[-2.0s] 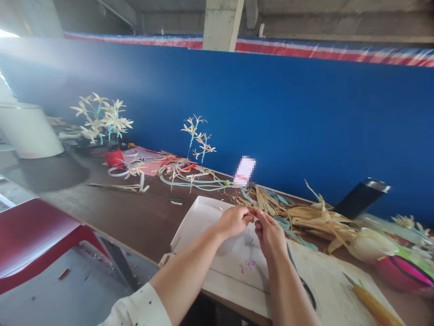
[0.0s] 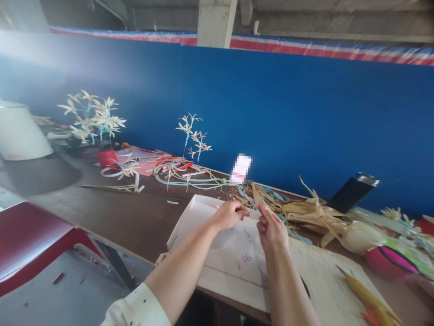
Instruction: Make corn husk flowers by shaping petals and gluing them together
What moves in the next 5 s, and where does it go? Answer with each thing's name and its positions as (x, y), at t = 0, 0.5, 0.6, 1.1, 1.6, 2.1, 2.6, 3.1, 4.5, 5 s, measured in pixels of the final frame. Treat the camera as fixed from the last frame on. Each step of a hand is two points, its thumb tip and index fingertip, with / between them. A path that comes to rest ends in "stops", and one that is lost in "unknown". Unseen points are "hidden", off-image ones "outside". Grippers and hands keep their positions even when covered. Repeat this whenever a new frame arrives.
right hand: (263, 207)/(260, 207) (260, 206)/(261, 212) (258, 207)/(256, 208) (251, 209)/(249, 209) (254, 208)/(254, 210) (259, 207)/(257, 204) (261, 206)/(259, 206) (261, 206)/(258, 204) (265, 206)/(267, 215) (264, 204)/(259, 203)

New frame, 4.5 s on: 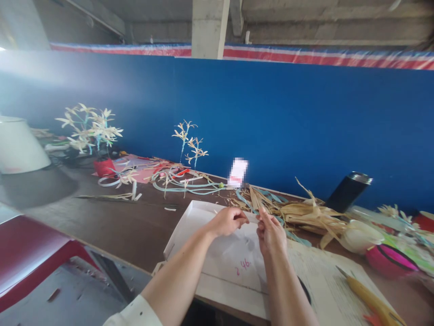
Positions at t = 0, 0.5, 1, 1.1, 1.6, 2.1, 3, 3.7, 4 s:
right hand: (261, 209)/(264, 218) (260, 207)/(256, 207) (259, 208)/(257, 204) (260, 209)/(258, 205) (262, 210)/(260, 216) (264, 210)/(262, 216) (263, 210)/(263, 220) (250, 211)/(248, 210) (255, 211)/(255, 211)

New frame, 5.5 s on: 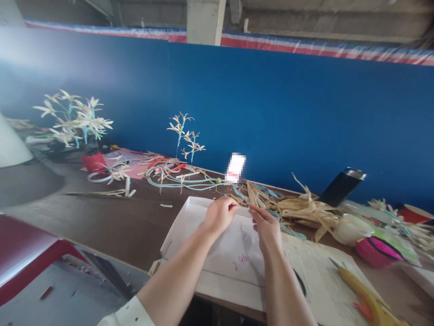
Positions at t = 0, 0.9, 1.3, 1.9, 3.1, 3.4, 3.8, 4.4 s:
right hand: (252, 209)/(251, 205) (243, 210)/(241, 209) (242, 209)/(241, 209) (243, 211)/(240, 209) (245, 211)/(243, 212) (244, 210)/(242, 212) (243, 209)/(245, 210) (242, 211)/(241, 211)

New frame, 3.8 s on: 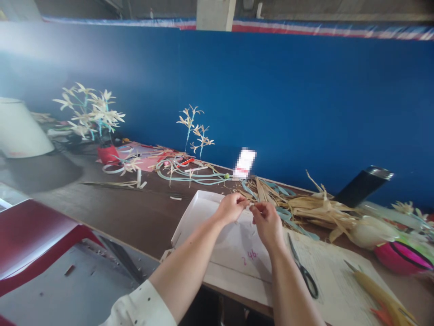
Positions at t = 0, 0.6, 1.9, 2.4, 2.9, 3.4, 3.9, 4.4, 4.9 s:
right hand: (253, 205)/(255, 206) (252, 207)/(250, 207) (268, 202)/(264, 207) (254, 204)/(255, 201) (258, 203)/(258, 203) (265, 202)/(264, 206) (267, 200)/(263, 200) (259, 202)/(257, 203) (257, 204)/(256, 200)

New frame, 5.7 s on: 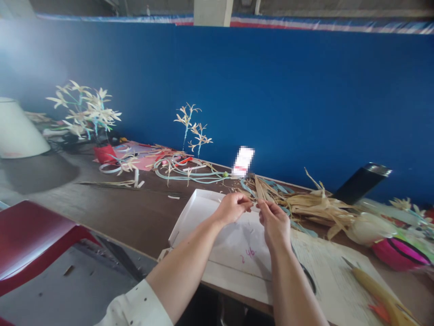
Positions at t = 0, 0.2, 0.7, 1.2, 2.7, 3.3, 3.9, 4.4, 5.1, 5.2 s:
left hand: (253, 203)/(251, 207) (253, 203)/(251, 207) (256, 203)/(252, 208) (253, 203)/(252, 207) (249, 199)/(252, 200) (253, 200)/(255, 200) (254, 203)/(255, 205) (255, 204)/(257, 207) (260, 208)/(259, 206) (262, 208)/(258, 206)
right hand: (262, 200)/(258, 205) (267, 198)/(261, 197) (257, 202)/(257, 203) (259, 201)/(258, 201) (259, 199)/(261, 196) (262, 200)/(260, 197) (264, 201)/(263, 201) (264, 201)/(265, 202) (265, 201)/(267, 205) (265, 201)/(268, 205)

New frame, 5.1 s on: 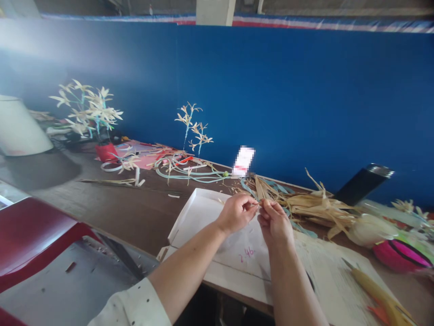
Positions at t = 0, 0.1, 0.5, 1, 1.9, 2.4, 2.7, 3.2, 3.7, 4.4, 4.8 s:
left hand: (259, 207)/(258, 206) (261, 208)/(257, 206) (258, 205)/(256, 208) (252, 199)/(254, 201) (254, 200)/(253, 203) (255, 205)/(252, 211) (255, 206)/(251, 212) (254, 203)/(256, 206) (252, 201)/(253, 205) (258, 206)/(258, 209) (257, 201)/(256, 204)
right hand: (264, 201)/(266, 205) (264, 201)/(267, 205) (265, 201)/(267, 205) (259, 202)/(259, 196) (259, 201)/(259, 205) (260, 203)/(261, 207) (260, 202)/(262, 208) (268, 200)/(267, 201) (257, 202)/(256, 199) (267, 200)/(266, 201) (268, 200)/(267, 201)

